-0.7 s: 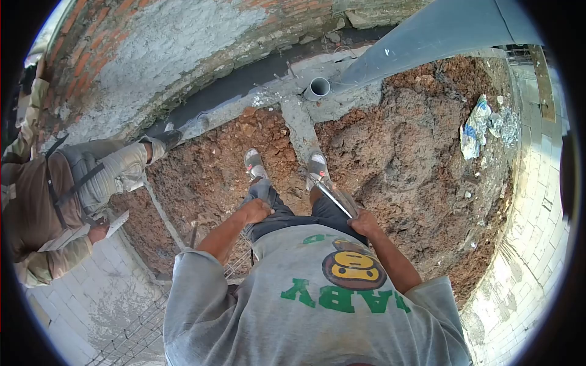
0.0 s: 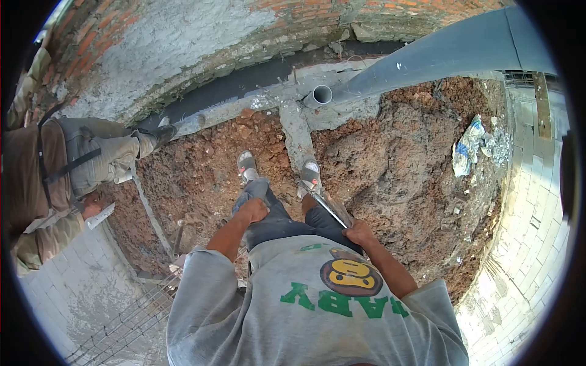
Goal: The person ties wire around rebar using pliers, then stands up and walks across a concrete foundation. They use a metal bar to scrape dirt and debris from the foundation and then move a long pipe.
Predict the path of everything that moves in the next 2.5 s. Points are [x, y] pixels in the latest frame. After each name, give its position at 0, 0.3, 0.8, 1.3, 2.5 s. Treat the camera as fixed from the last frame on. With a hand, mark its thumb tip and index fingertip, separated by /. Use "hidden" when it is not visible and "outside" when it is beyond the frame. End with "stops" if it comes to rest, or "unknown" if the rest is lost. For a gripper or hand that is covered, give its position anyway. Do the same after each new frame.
left hand: [268, 210]/[263, 210] [269, 203]/[264, 203] [270, 217]/[263, 216] [264, 211]/[260, 209] [273, 221]/[266, 219]

